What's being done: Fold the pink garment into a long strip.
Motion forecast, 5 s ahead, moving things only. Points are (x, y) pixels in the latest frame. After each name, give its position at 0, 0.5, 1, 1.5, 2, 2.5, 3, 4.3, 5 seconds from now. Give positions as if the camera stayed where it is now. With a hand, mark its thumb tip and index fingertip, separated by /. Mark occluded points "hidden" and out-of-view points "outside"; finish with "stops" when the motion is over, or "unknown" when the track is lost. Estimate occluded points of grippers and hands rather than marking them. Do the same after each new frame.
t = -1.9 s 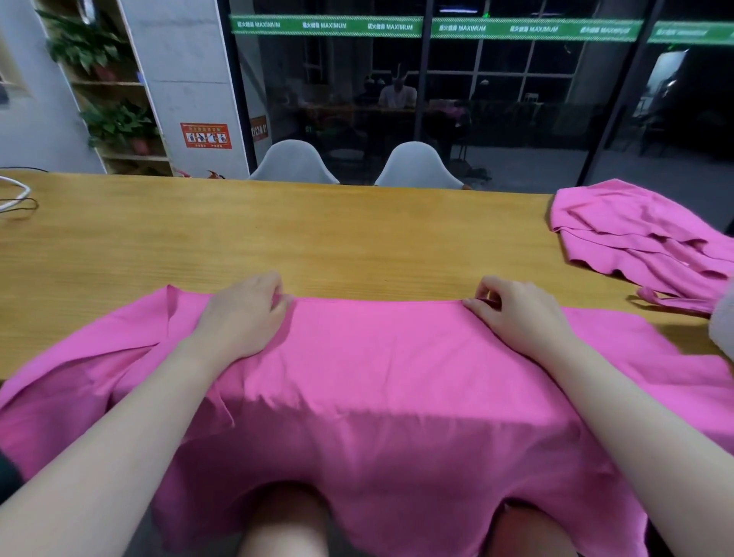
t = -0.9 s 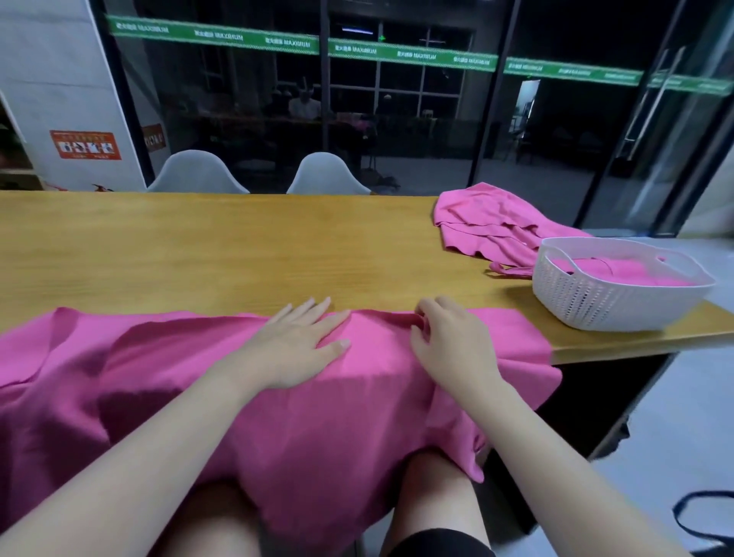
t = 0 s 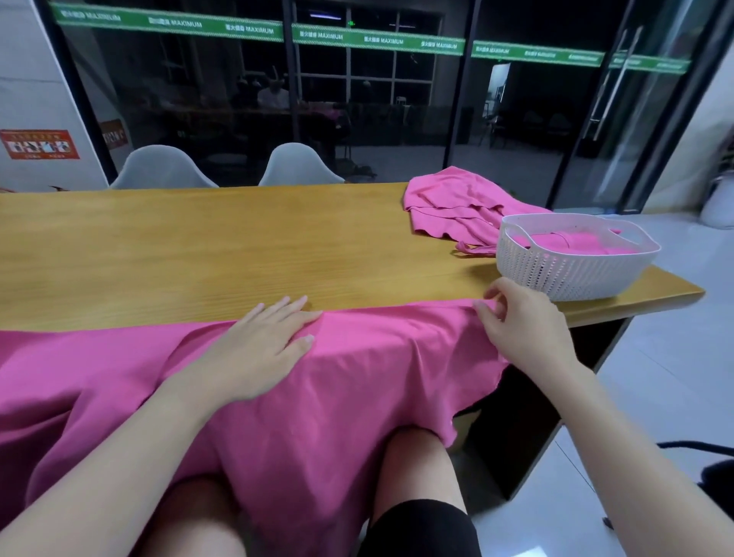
large pink garment: (264, 431) (283, 426) (283, 422) (288, 417) (289, 414) (285, 400) (289, 368) (274, 373) (269, 371)
left hand: (309, 332)/(321, 307) (339, 326)/(353, 302) (336, 327)/(352, 308) (328, 322)/(333, 312) (329, 319)/(330, 315) (311, 292)/(310, 294) (302, 260)/(292, 265) (287, 262)/(265, 277) (289, 264)/(269, 276)
right hand: (477, 306)/(488, 305) (507, 332)/(502, 321) (486, 300)/(491, 295) (514, 308)/(511, 312) (491, 300)/(490, 307) (472, 291)/(469, 293) (445, 269)/(444, 270) (440, 259)/(452, 269) (307, 276)/(302, 287)

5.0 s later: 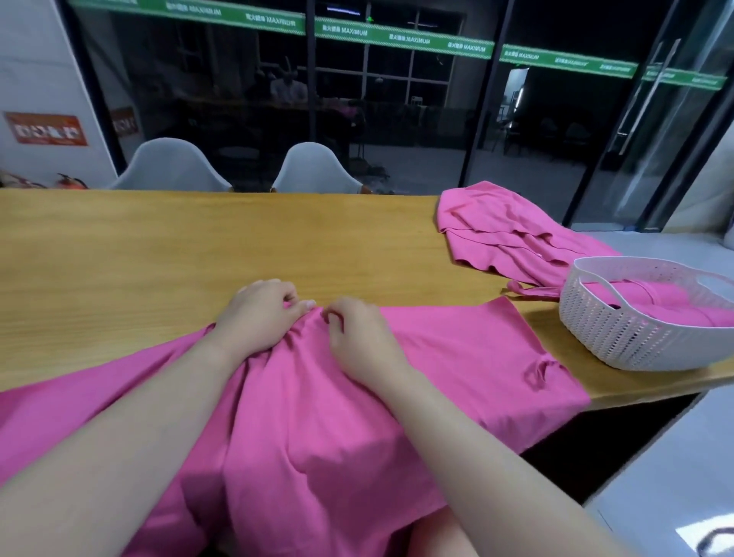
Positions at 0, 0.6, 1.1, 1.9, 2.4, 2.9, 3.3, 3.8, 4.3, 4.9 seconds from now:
large pink garment: (287, 436) (315, 455) (306, 478) (269, 454) (280, 464) (243, 454) (250, 434) (239, 448) (237, 443) (218, 442)
left hand: (314, 300)/(290, 315) (170, 402)/(162, 391) (36, 480)/outside outside (146, 408)/(156, 367) (53, 397)/(68, 394) (96, 551)/(33, 475) outside outside outside
right hand: (336, 321)/(329, 331) (282, 350)/(294, 310) (281, 351)/(293, 310) (280, 351)/(291, 309) (286, 348)/(275, 322) (149, 364)/(183, 346) (139, 339)/(196, 334) (123, 346)/(190, 339) (140, 347)/(144, 344) (141, 344)/(140, 341)

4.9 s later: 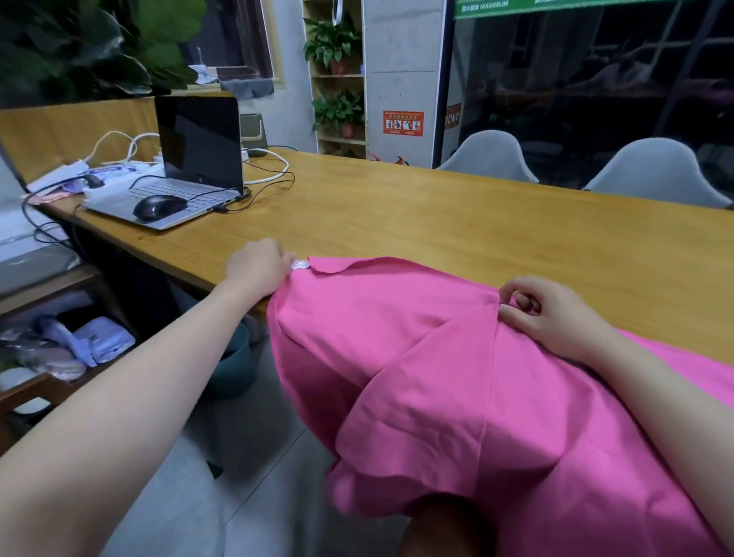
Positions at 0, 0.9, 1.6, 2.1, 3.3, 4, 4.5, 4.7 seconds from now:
large pink garment: (539, 436) (536, 427) (561, 461) (542, 450) (519, 405) (522, 404) (533, 401) (536, 399)
left hand: (291, 254)/(278, 266) (363, 261)/(356, 251) (421, 454)/(431, 453) (332, 320)/(327, 351) (338, 214)/(333, 228) (343, 234)/(332, 237) (406, 238)/(400, 244) (513, 327)/(506, 291)
right hand: (499, 312)/(503, 311) (497, 307)/(501, 308) (495, 309)/(502, 308) (496, 311)/(502, 310) (506, 287)/(519, 296) (517, 287)/(534, 300) stops

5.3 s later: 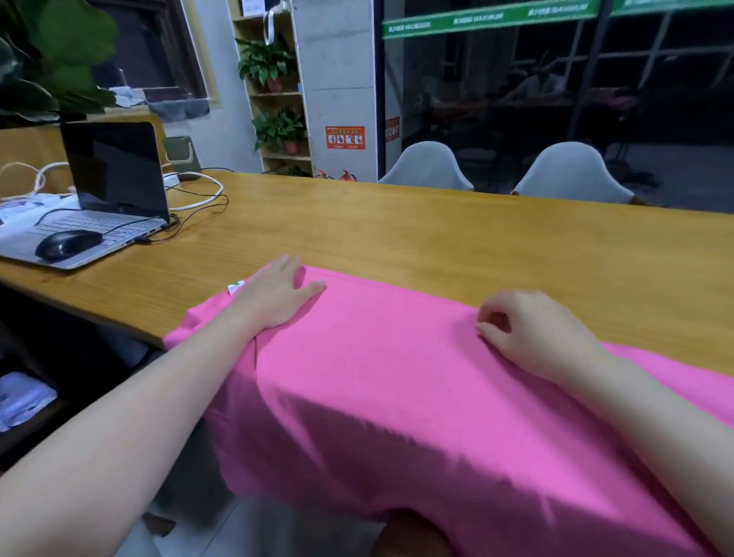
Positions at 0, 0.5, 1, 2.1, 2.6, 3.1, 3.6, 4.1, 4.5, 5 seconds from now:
large pink garment: (470, 425) (519, 484) (544, 530) (523, 476) (531, 501) (502, 430) (499, 448) (495, 362) (492, 346) (491, 358)
left hand: (321, 282)/(297, 257) (341, 333)/(320, 291) (332, 339)/(318, 323) (357, 310)/(352, 304) (393, 372)/(351, 311) (397, 301)/(364, 285) (388, 352)/(366, 308) (409, 276)/(392, 252) (412, 264)/(397, 246) (401, 311)/(380, 283)
right hand: (480, 326)/(480, 328) (593, 403)/(577, 351) (678, 432)/(700, 431) (675, 383)/(732, 387) (671, 450)/(698, 391) (625, 344)/(644, 346) (641, 417)/(654, 367) (588, 308)/(602, 285) (597, 289)/(600, 282) (592, 355)/(608, 322)

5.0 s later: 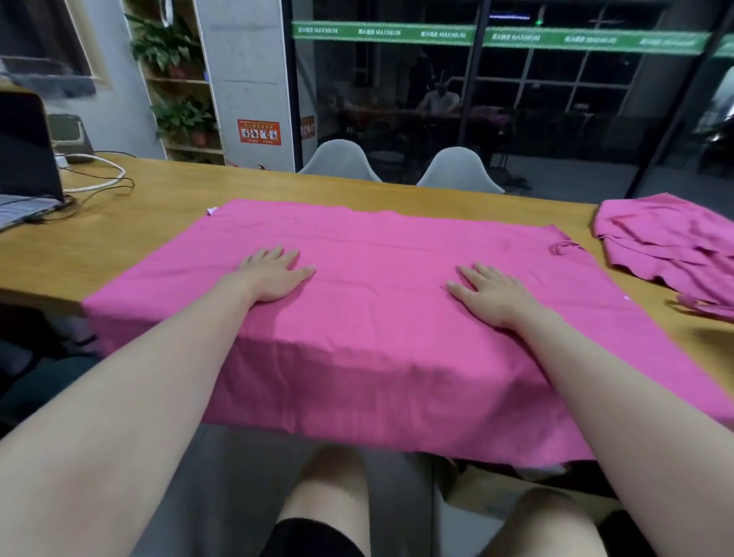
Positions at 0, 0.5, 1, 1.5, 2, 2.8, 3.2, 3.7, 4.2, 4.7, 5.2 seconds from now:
large pink garment: (384, 299) (393, 266) (381, 237) (391, 249) (408, 256) (379, 248) (348, 247) (323, 228) (313, 214) (381, 214) (384, 218)
left hand: (312, 267)/(295, 249) (333, 230)/(319, 217) (415, 269)/(404, 265) (428, 298)/(411, 269) (396, 306)/(385, 280) (219, 313)/(222, 284) (165, 316)/(181, 302) (120, 321)/(127, 302) (105, 225)/(111, 232) (201, 206)/(197, 213) (205, 219)/(198, 226)
right hand: (448, 284)/(461, 266) (443, 246)/(455, 233) (434, 255)/(438, 246) (594, 335)/(614, 314) (398, 317)/(410, 294) (276, 336)/(299, 283) (305, 336)/(310, 325) (322, 300)/(337, 312) (338, 244)/(356, 256) (356, 228)/(383, 237) (359, 234)/(388, 244)

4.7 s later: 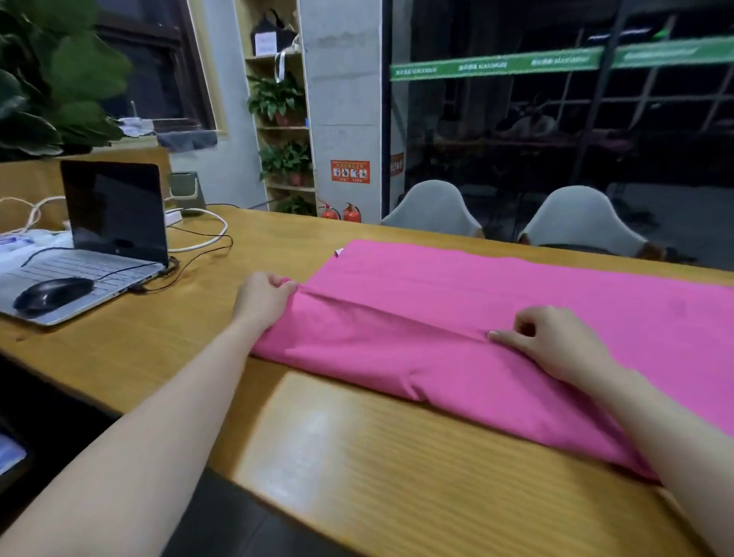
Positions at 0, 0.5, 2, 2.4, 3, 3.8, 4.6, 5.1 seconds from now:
large pink garment: (528, 316) (528, 319) (535, 335) (524, 338) (526, 360) (570, 402) (582, 403) (563, 398)
left hand: (295, 284)/(291, 293) (298, 298)/(290, 306) (271, 307)/(261, 308) (466, 398)/(473, 365) (364, 351)/(351, 322) (640, 501)/(600, 412) outside/(692, 465) (712, 465)/(706, 443)
right hand: (489, 334)/(529, 349) (492, 341)/(536, 359) (499, 349)/(512, 353) (508, 348)/(516, 353) (540, 367)/(557, 362) outside outside outside

